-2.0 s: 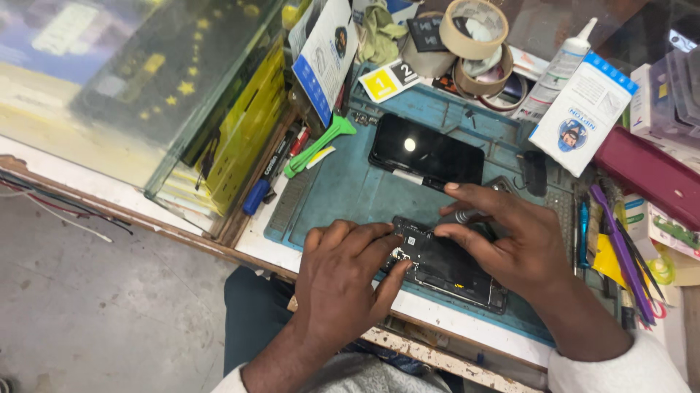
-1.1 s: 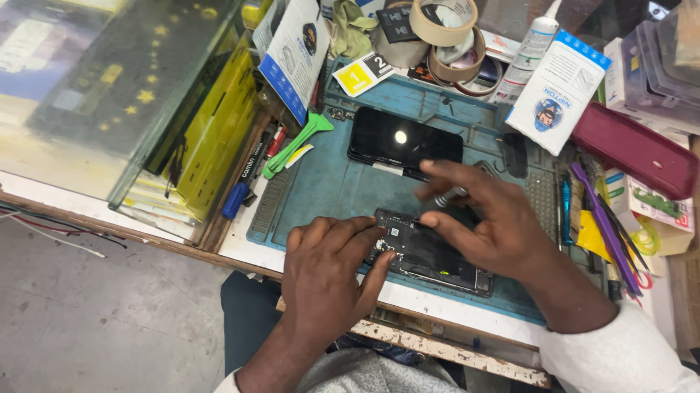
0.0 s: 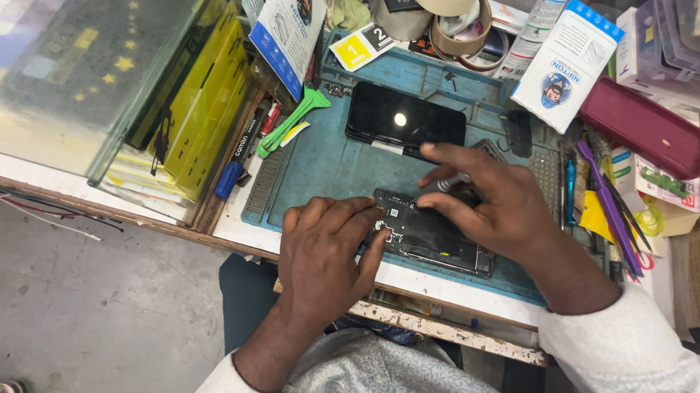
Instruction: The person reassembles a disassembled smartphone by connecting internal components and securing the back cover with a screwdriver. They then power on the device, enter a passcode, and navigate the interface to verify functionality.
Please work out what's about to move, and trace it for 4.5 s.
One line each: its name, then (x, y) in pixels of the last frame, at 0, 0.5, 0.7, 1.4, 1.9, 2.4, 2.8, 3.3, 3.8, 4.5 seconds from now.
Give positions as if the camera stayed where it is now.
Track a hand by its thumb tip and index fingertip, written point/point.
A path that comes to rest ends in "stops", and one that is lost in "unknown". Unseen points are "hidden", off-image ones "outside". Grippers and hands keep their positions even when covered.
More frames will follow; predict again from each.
silver precision screwdriver: (446, 184) (477, 163) (622, 98) (551, 133) (542, 142) (538, 146) (544, 142) (479, 165) (460, 172) (461, 172)
left hand: (385, 235)/(378, 212) (385, 232)/(379, 209) (384, 232)/(379, 209) (382, 231)/(379, 207) (382, 231)/(379, 207) (382, 232)/(378, 208) (382, 232)/(379, 207) (406, 243)/(387, 203) (417, 232)/(410, 212) (407, 229)/(404, 225)
right hand: (426, 200)/(428, 145) (455, 175)/(481, 104) (578, 112)/(653, 44) (528, 149)/(549, 105) (522, 158)/(537, 117) (518, 164)/(529, 123) (524, 158)/(539, 113) (472, 164)/(490, 125) (458, 171)/(475, 137) (454, 175)/(475, 138)

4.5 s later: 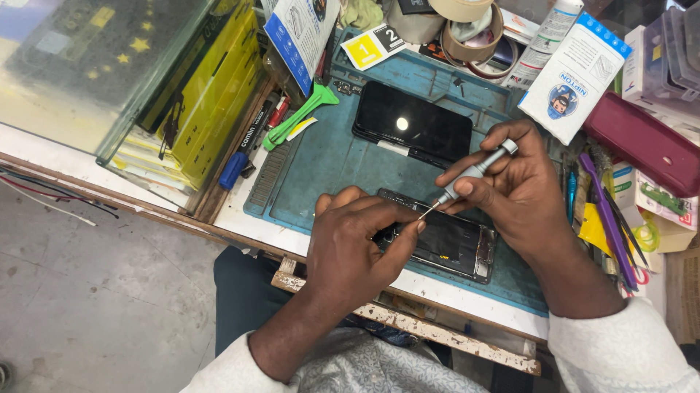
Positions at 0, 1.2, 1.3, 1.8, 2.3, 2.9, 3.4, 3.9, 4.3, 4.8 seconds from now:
silver precision screwdriver: (470, 176) (470, 179) (472, 178) (440, 220) (437, 220) (420, 234) (427, 227) (427, 231) stops
left hand: (415, 229)/(412, 225) (406, 230)/(404, 217) (398, 228)/(396, 218) (372, 226)/(371, 220) stops
right hand: (463, 179)/(487, 143) (462, 189)/(489, 148) (465, 186)/(496, 142) (427, 241)/(446, 198) (421, 241)/(437, 201) (425, 263)/(419, 212) (421, 253)/(421, 190) (421, 255)/(408, 198) (422, 259)/(410, 213) (424, 257)/(415, 207)

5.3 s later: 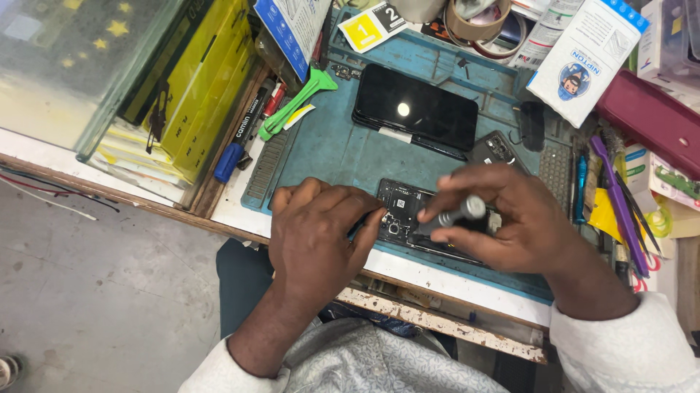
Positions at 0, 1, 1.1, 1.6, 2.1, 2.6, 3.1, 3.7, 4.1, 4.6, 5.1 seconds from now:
black smartphone with open back: (432, 225) (432, 225) (432, 225) (434, 221) (441, 207) (516, 127) (513, 131) (501, 135) (509, 133) (506, 134) (498, 135)
silver precision screwdriver: (446, 218) (423, 160) (433, 149) stops
left hand: (381, 214)/(376, 208) (363, 194)/(366, 186) (365, 194)/(365, 186) (364, 200)/(367, 177) (384, 212)/(374, 157) (477, 210)/(455, 109) (469, 215)/(444, 122) (476, 229)/(452, 124) (480, 234)/(462, 137) (479, 237)/(467, 140) (478, 236)/(473, 144)
right hand: (437, 241)/(439, 187) (425, 210)/(433, 172) (434, 263)/(430, 186) (436, 260)/(425, 176) (456, 249)/(425, 179) (573, 116)/(492, 101) (573, 115)/(489, 100) (558, 117)/(484, 110) (567, 112)/(490, 96) (567, 112)/(492, 93) (553, 119)/(482, 109)

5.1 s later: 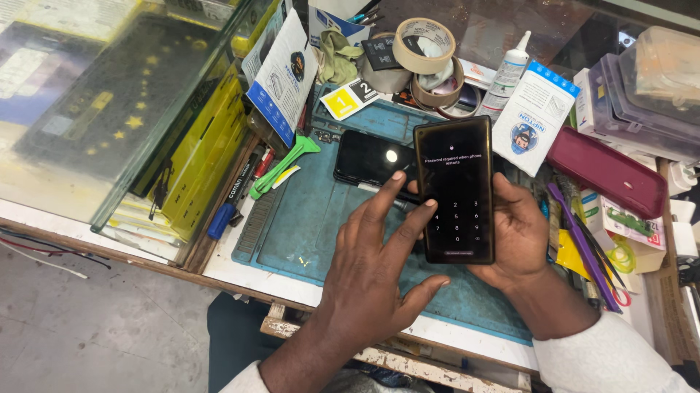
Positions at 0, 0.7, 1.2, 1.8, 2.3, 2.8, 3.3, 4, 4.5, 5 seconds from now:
black smartphone with open back: (455, 190) (456, 192) (455, 190) (447, 198) (436, 218) (442, 205) (452, 196) (458, 186) (463, 183) (477, 166)
left hand: (445, 283)/(429, 202) (446, 284)/(431, 203) (446, 284)/(429, 202) (437, 268)/(396, 178) (436, 261)/(372, 169) (437, 270)/(414, 199) (438, 275)/(421, 216) (306, 245)/(329, 110) (436, 161)/(432, 128) (447, 137)/(444, 64)
right hand: (501, 175)/(441, 166) (502, 174)/(440, 162) (502, 176)/(444, 168) (492, 184)/(424, 184) (471, 206)/(417, 211) (484, 189)/(421, 195) (500, 181)/(435, 169) (500, 165)/(438, 154) (506, 162)/(447, 148) (531, 154)/(465, 137)

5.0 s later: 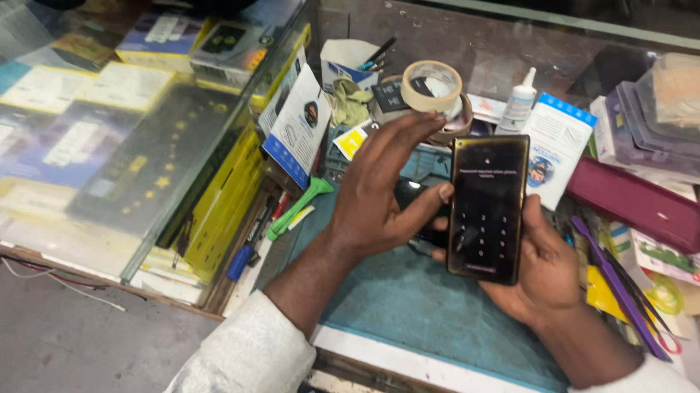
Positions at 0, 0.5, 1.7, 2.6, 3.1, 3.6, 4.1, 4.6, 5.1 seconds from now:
black smartphone with open back: (487, 210) (474, 215) (468, 212) (464, 214) (463, 215) (463, 216) (479, 210) (483, 209) (475, 211)
left hand: (447, 188)/(436, 123) (440, 215)/(429, 123) (429, 220)/(432, 120) (424, 218)/(428, 118) (423, 219)/(427, 120) (421, 220)/(430, 121) (458, 251)/(432, 126) (440, 310)/(441, 141) (449, 305)/(441, 146)
right hand: (541, 197)/(472, 181) (545, 195)/(452, 188) (490, 249)/(453, 191) (481, 252)/(443, 200) (478, 252)/(441, 201) (484, 248)/(439, 206) (545, 195)/(457, 183) (565, 198)/(457, 183) (550, 197)/(450, 190)

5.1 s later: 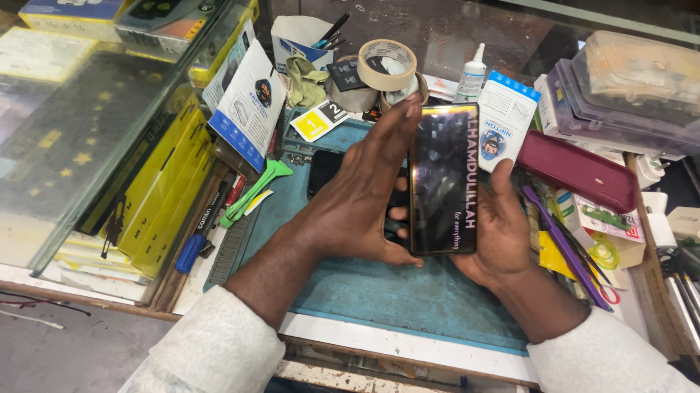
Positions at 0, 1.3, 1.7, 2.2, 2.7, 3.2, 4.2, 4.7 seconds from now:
black smartphone with open back: (444, 180) (430, 181) (437, 164) (441, 159) (450, 149) (445, 154) (443, 154) (438, 156)
left hand: (423, 277)/(408, 110) (404, 203)/(336, 64) (396, 280)/(371, 128) (466, 108)/(456, 88) (408, 130)/(395, 129) (408, 135)/(413, 132) (404, 139)/(411, 134) (402, 126)/(407, 124)
right hand: (516, 160)/(419, 161) (515, 158)/(411, 165) (517, 151)/(418, 150) (517, 149)/(422, 146) (525, 144)/(430, 138) (463, 162)/(429, 146) (486, 153)/(426, 147) (450, 178)/(424, 150)

